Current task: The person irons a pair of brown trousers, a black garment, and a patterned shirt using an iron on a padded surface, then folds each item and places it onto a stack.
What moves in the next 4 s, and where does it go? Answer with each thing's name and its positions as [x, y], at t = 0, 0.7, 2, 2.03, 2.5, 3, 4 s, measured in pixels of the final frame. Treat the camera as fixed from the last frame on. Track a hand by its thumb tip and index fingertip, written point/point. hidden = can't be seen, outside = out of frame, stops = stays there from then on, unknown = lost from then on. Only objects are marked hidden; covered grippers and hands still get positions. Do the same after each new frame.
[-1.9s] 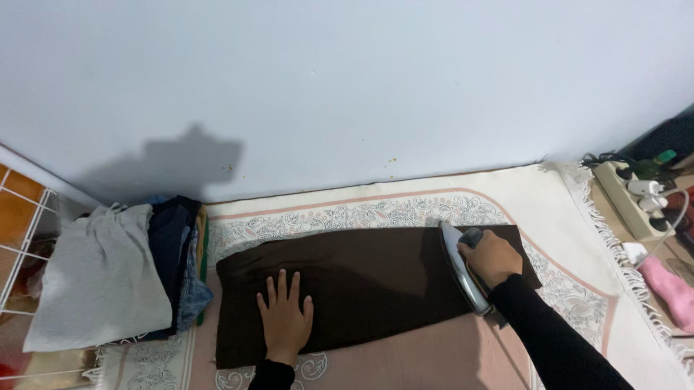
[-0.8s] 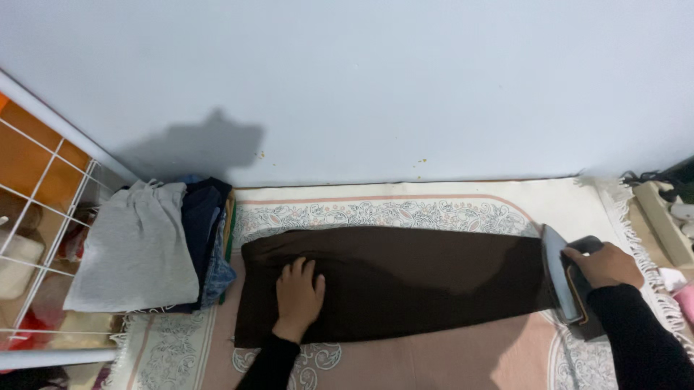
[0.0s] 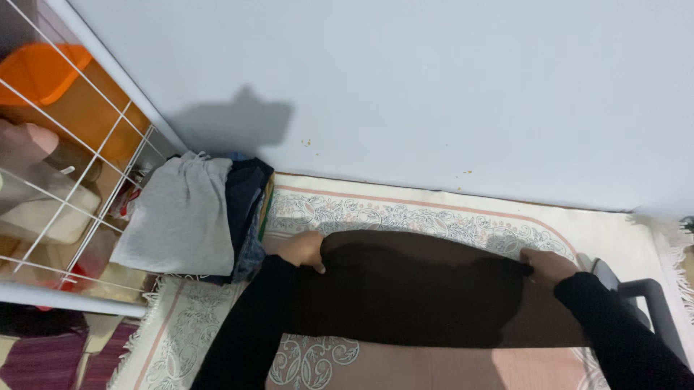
brown trousers: [418, 290] [436, 251] [432, 262] [431, 266] [434, 291] [421, 282] [421, 282]
grey clothes iron: [634, 309] [634, 309] [634, 309] [634, 309] [634, 309] [596, 292] [457, 308]
left hand: [322, 273]/[319, 253] [325, 199]/[329, 187] [302, 268]/[314, 264] [301, 273]/[315, 267] [291, 310]/[296, 303] [308, 262]/[282, 256] [312, 270]/[290, 260]
right hand: [529, 273]/[527, 263] [561, 269]/[557, 244] [570, 292]/[560, 287] [568, 296]/[560, 291] [606, 294]/[616, 301] [580, 266]/[577, 262] [446, 304]/[451, 297]

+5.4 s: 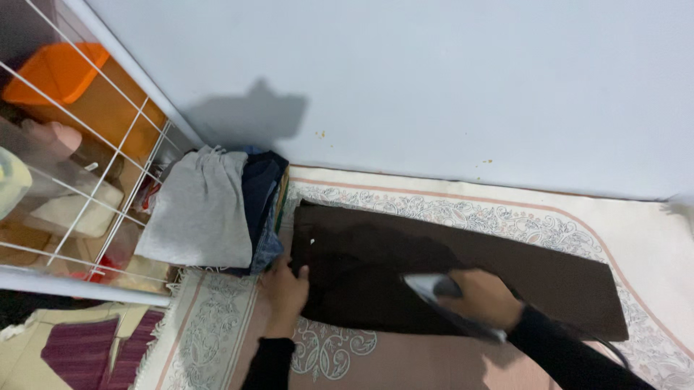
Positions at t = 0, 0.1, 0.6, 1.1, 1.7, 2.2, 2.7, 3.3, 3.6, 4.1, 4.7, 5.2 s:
brown trousers: [434, 263] [434, 263] [434, 263] [434, 263] [434, 263] [434, 263] [434, 263] [434, 263] [434, 263] [439, 275] [431, 281] [427, 278]
grey clothes iron: [455, 305] [454, 320] [368, 295] [522, 301] [474, 283] [389, 234] [559, 286] [566, 301] [600, 293] [646, 303] [522, 284] [494, 305]
left hand: [303, 270]/[288, 262] [296, 261]/[287, 253] [315, 239]/[311, 235] [398, 286]/[393, 259] [386, 280]/[375, 264] [389, 284]/[381, 255] [391, 279]/[381, 252] [479, 339]/[482, 305] [478, 327]/[486, 304] [472, 279]/[468, 291] [348, 276]/[319, 275] [414, 288]/[397, 278]
right hand: [439, 300]/[445, 290] [441, 316]/[452, 307] [323, 291]/[335, 277] [511, 291]/[512, 280] [461, 265]/[463, 257] [377, 226]/[395, 216] [553, 256]/[575, 262] [560, 274]/[567, 274] [595, 263]/[623, 275] [641, 262]/[669, 280] [510, 271]/[515, 266] [482, 300]/[486, 292]

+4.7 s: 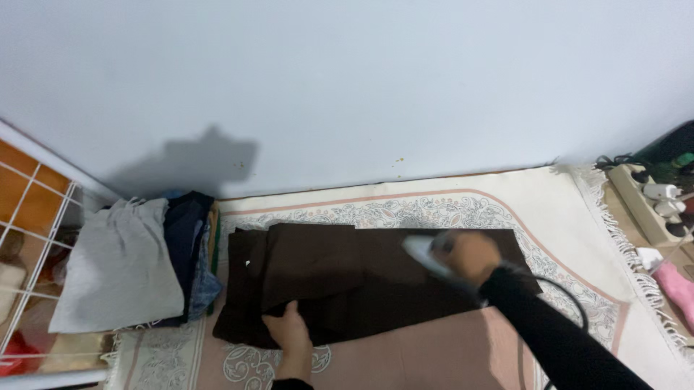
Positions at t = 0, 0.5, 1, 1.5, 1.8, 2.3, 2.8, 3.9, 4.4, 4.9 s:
brown trousers: [371, 282] [369, 280] [373, 281] [365, 285] [355, 291] [363, 298] [379, 277] [374, 282] stops
grey clothes iron: [445, 263] [424, 288] [401, 247] [345, 247] [306, 235] [367, 284] [332, 326] [475, 276] [400, 255] [442, 258]
left hand: [292, 299]/[265, 306] [358, 293]/[341, 288] [330, 289]/[328, 293] [309, 303]/[312, 299] [322, 308]/[327, 308] [305, 283]/[296, 283] [323, 273]/[322, 265] [342, 283]/[341, 283] [366, 295]/[356, 268] [362, 297]/[351, 272]
right hand: [433, 254]/[439, 248] [416, 287]/[419, 279] [385, 229]/[400, 225] [334, 251]/[341, 232] [290, 241]/[299, 226] [353, 280]/[367, 266] [297, 350]/[317, 337] [465, 249]/[466, 252] [387, 250]/[397, 238] [433, 234]/[450, 231]

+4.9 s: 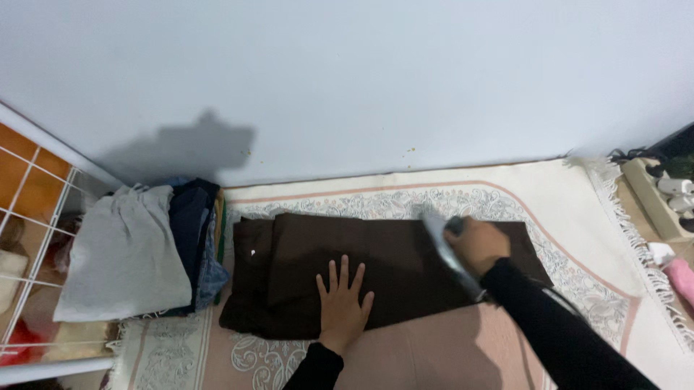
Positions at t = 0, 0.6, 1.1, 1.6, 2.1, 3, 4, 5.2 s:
brown trousers: [385, 273] [385, 273] [384, 274] [380, 277] [382, 278] [373, 269] [310, 281] [375, 258]
grey clothes iron: [458, 255] [515, 249] [583, 260] stops
left hand: [371, 292]/[360, 266] [362, 290]/[356, 261] [392, 254]/[386, 246] [375, 273]/[372, 259] [325, 280]/[309, 253] [433, 307]/[431, 276] [275, 281]/[230, 284] [407, 298]/[396, 268]
right hand: [447, 229]/[463, 226] [506, 223]/[531, 227] [484, 227]/[489, 236] [504, 244]/[515, 240] [534, 239]/[542, 232] [504, 230]/[509, 226] [370, 270]/[394, 247] [416, 249]/[413, 232]

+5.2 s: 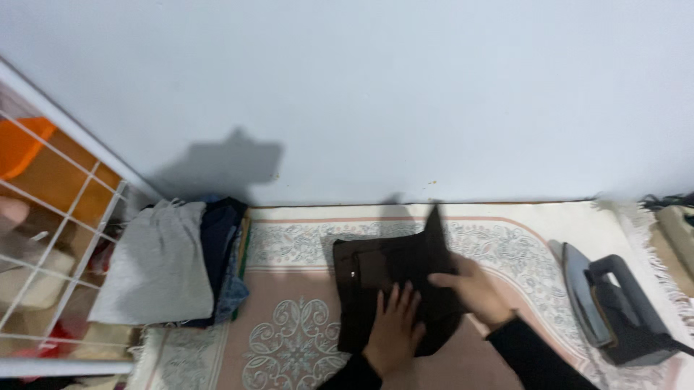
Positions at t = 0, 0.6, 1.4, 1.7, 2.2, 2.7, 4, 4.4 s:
brown trousers: [393, 284] [372, 281] [367, 292] [370, 297] [287, 308] [98, 283] outside outside
left hand: [423, 327]/[413, 295] [385, 307]/[375, 284] [353, 297]/[332, 275] [337, 317]/[315, 300] [273, 383]/[251, 365] [279, 389]/[249, 367] outside outside
right hand: [433, 278]/[432, 261] [386, 258]/[389, 239] [376, 313]/[388, 277] [393, 283]/[395, 272] [307, 271]/[306, 272] [163, 250]/[158, 245] outside outside

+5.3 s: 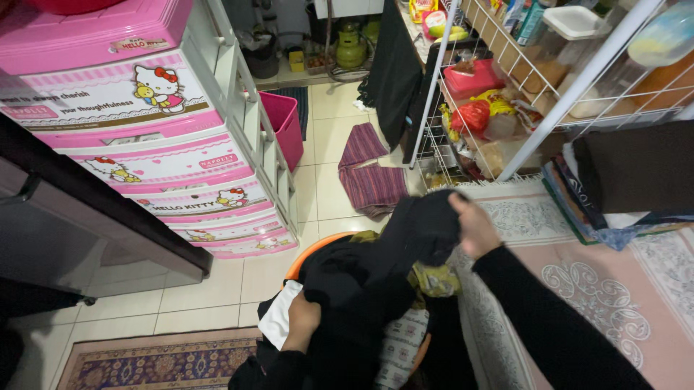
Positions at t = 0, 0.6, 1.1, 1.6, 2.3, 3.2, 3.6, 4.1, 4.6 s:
black garment: [369, 276] [497, 204] [526, 279] outside outside outside [688, 366] [692, 360] outside
left hand: [313, 302]/[311, 293] [417, 276]/[397, 243] [554, 167]/[560, 154] [470, 317]/[471, 281] [653, 191]/[666, 194] outside outside outside outside
right hand: [455, 195]/[445, 194] [693, 88]/[650, 93] [539, 236]/[547, 191] outside outside outside outside outside outside

